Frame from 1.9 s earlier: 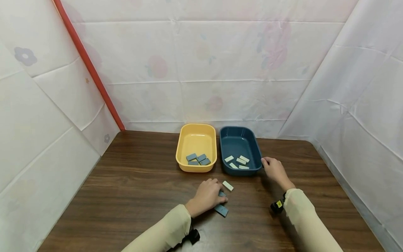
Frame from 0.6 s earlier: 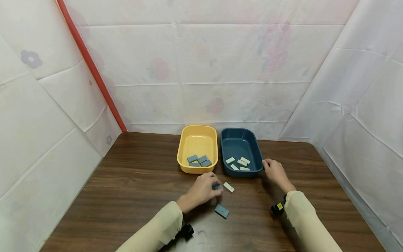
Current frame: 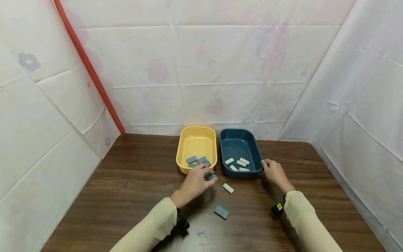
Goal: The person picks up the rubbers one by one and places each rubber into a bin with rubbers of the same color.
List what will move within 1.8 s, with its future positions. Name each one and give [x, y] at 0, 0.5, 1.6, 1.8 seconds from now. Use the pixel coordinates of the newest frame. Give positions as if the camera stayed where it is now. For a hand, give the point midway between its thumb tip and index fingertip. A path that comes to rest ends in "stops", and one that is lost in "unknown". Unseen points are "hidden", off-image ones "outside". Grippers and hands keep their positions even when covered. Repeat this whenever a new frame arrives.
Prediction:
blue-grey rubber: [210, 176] [202, 165] [194, 156] hidden
left hand: [210, 178] [202, 166] [193, 158] [190, 160]

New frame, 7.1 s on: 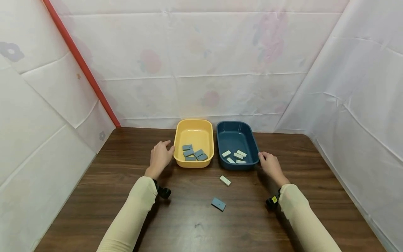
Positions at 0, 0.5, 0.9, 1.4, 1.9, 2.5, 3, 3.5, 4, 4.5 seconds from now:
right hand: [253, 156] [253, 156] [253, 156] [254, 155] [257, 151] [250, 152] [235, 159] [222, 172] [215, 180] [215, 180]

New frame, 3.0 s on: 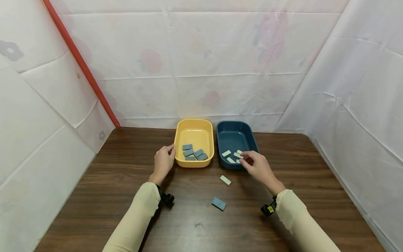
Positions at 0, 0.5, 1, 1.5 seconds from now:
right hand: [235, 159] [223, 172] [215, 180] [216, 180]

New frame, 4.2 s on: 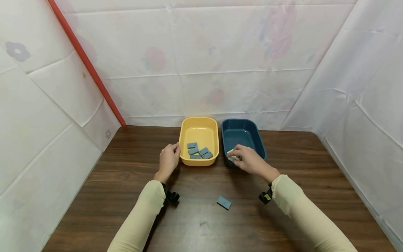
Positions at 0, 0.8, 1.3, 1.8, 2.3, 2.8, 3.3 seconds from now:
white rubber: [234, 159] [238, 149] [236, 145] [234, 145] stops
right hand: [225, 160] [230, 150] [229, 145] [229, 144] [228, 145] [227, 146] [224, 144]

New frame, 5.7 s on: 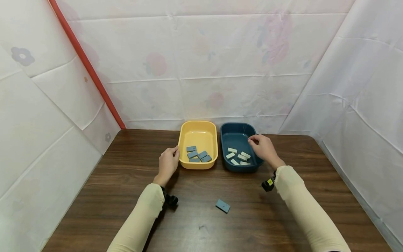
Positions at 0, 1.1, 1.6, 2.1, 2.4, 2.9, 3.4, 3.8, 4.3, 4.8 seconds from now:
left hand: [173, 148] [172, 148] [172, 148] [173, 148] [173, 148] [175, 147] [184, 150] [194, 156] [203, 165] [211, 176]
right hand: [244, 141] [257, 146] [259, 149] [258, 153] stops

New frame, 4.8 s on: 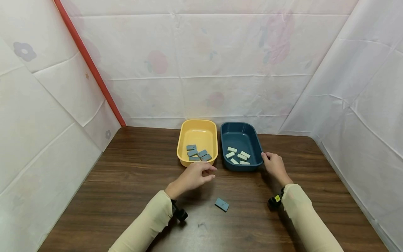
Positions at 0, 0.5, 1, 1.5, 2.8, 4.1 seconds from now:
blue-grey rubber: [222, 204] [222, 204] [222, 204] [222, 204] [223, 205] [224, 196]
left hand: [211, 175] [216, 187] [220, 195] [223, 202] [221, 209] [223, 198]

